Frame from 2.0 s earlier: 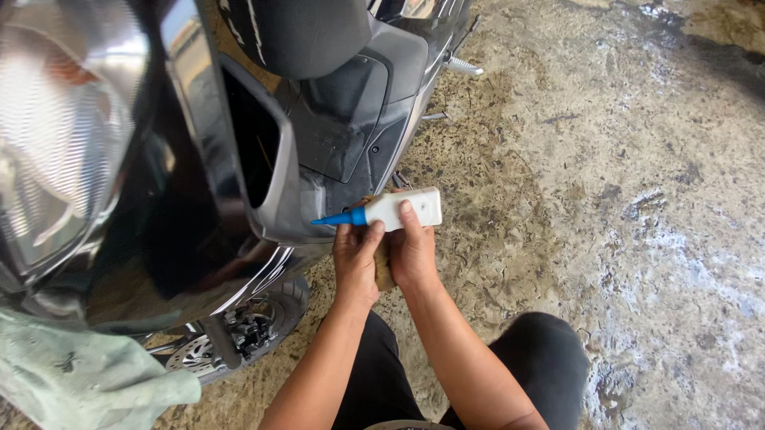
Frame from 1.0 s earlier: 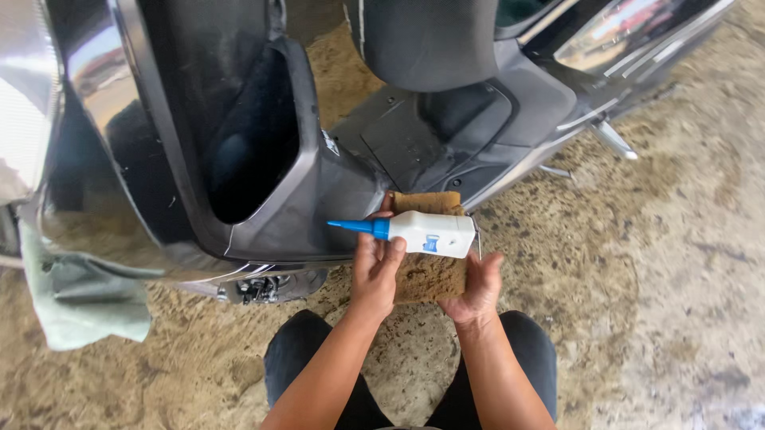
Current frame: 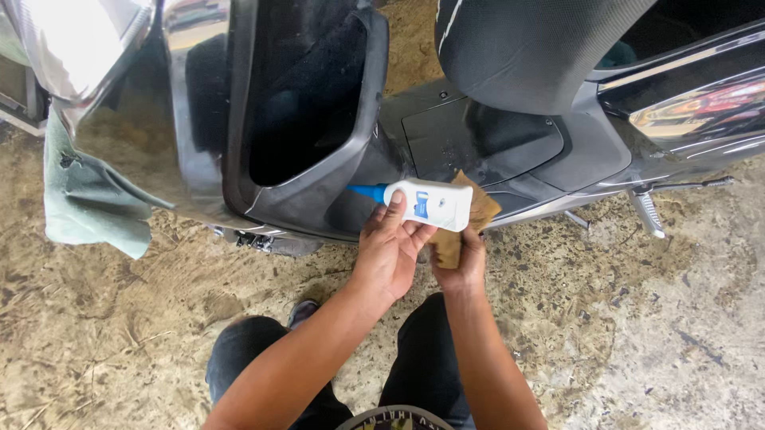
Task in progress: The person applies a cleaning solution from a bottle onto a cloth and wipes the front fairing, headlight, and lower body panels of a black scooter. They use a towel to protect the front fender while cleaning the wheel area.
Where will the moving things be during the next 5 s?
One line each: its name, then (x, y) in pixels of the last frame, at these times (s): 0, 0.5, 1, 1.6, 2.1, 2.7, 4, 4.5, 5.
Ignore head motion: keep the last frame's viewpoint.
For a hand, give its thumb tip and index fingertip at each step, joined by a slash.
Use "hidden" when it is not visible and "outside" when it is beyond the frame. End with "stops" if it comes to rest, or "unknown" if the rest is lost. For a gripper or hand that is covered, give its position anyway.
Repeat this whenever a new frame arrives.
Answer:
white bottle with blue nozzle: (420, 202) (407, 214) (417, 243) (350, 280) (323, 295) (337, 291) (375, 277) (384, 268) (355, 303)
yellow-brown sponge cloth: (464, 225) (412, 180) (376, 192) (369, 171) (356, 194) (390, 159) (401, 203) (464, 197) (418, 207)
left hand: (393, 197)/(408, 193) (382, 205)/(391, 208) (414, 236)/(406, 228) (361, 294)/(348, 265) (325, 304)/(321, 271) (341, 302)/(341, 267) (380, 288)/(386, 256) (388, 274)/(390, 248) (358, 316)/(362, 286)
right hand: (465, 217)/(452, 208) (416, 218)/(407, 214) (411, 248)/(392, 250) (362, 197)/(350, 188) (357, 218)/(356, 186) (390, 165)/(378, 154) (381, 236)/(385, 213) (448, 220)/(455, 194) (403, 228)/(411, 205)

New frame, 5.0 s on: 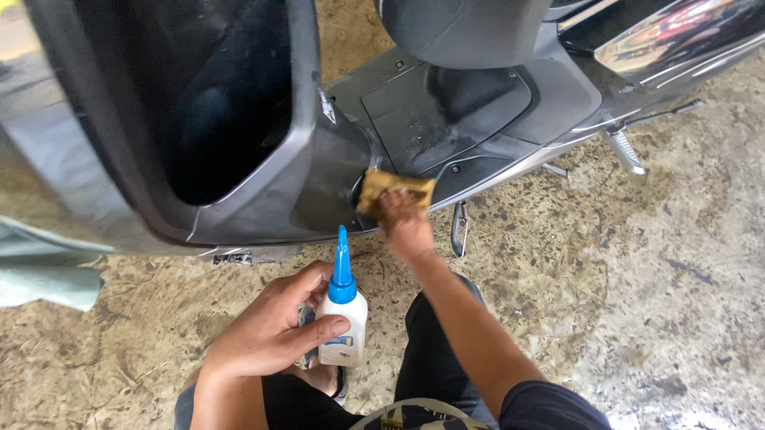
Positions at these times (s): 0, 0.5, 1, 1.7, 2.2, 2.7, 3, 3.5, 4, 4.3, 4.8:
white bottle with blue nozzle: (342, 311) (295, 339) (245, 374) (240, 375) (221, 371) (212, 342) (221, 308) (243, 325) (273, 351) (296, 357) (324, 328)
yellow-brown sponge cloth: (394, 193) (307, 207) (253, 206) (262, 155) (197, 221) (181, 25) (202, 162) (441, 105) (304, 94) (289, 46) (313, 63)
left hand: (347, 323)/(347, 290) (292, 355)/(302, 303) (231, 396)/(258, 330) (206, 404)/(258, 334) (185, 416)/(243, 340) (177, 385)/(235, 315) (169, 339)/(254, 299) (217, 372)/(271, 310) (250, 397)/(291, 325) (273, 374)/(294, 304) (308, 337)/(322, 286)
right hand: (383, 217)/(387, 192) (305, 234)/(310, 213) (226, 269)/(247, 192) (237, 243)/(233, 199) (210, 238)/(224, 133) outside outside/(114, 13) (431, 169)/(468, 98) (343, 145)/(312, 93) (326, 95)/(288, 29) (322, 76)/(302, 63)

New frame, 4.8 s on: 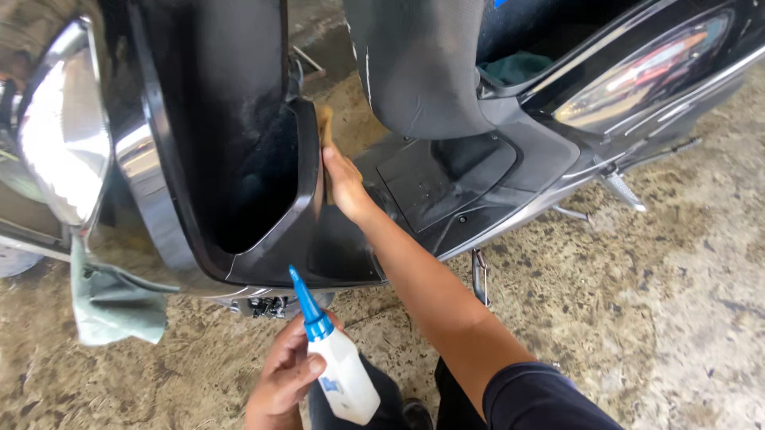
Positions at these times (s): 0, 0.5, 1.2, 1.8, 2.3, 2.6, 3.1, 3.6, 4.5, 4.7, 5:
white bottle with blue nozzle: (333, 358) (353, 330) (364, 305) (418, 268) (420, 258) (423, 260) (432, 276) (466, 260) (445, 235) (452, 229) (465, 243)
yellow-brown sponge cloth: (326, 143) (354, 172) (337, 160) (399, 180) (386, 165) (380, 170) (402, 245) (453, 215) (459, 194) (433, 197) (455, 182)
left hand: (319, 364)/(333, 322) (345, 333)/(354, 298) (358, 305)/(364, 278) (413, 266)/(416, 249) (419, 252)/(415, 243) (421, 256)/(416, 249) (429, 265)/(429, 264) (464, 245)/(464, 246) (445, 217)/(448, 226) (453, 212)/(457, 218) (471, 228)/(468, 230)
right hand: (333, 153)/(319, 144) (354, 167)/(348, 164) (346, 177)/(343, 166) (389, 205)/(389, 183) (392, 186)/(375, 175) (391, 188)/(370, 179) (411, 264)/(391, 249) (457, 244)/(440, 218) (447, 215)/(445, 184) (426, 229)/(415, 200) (427, 201)/(440, 170)

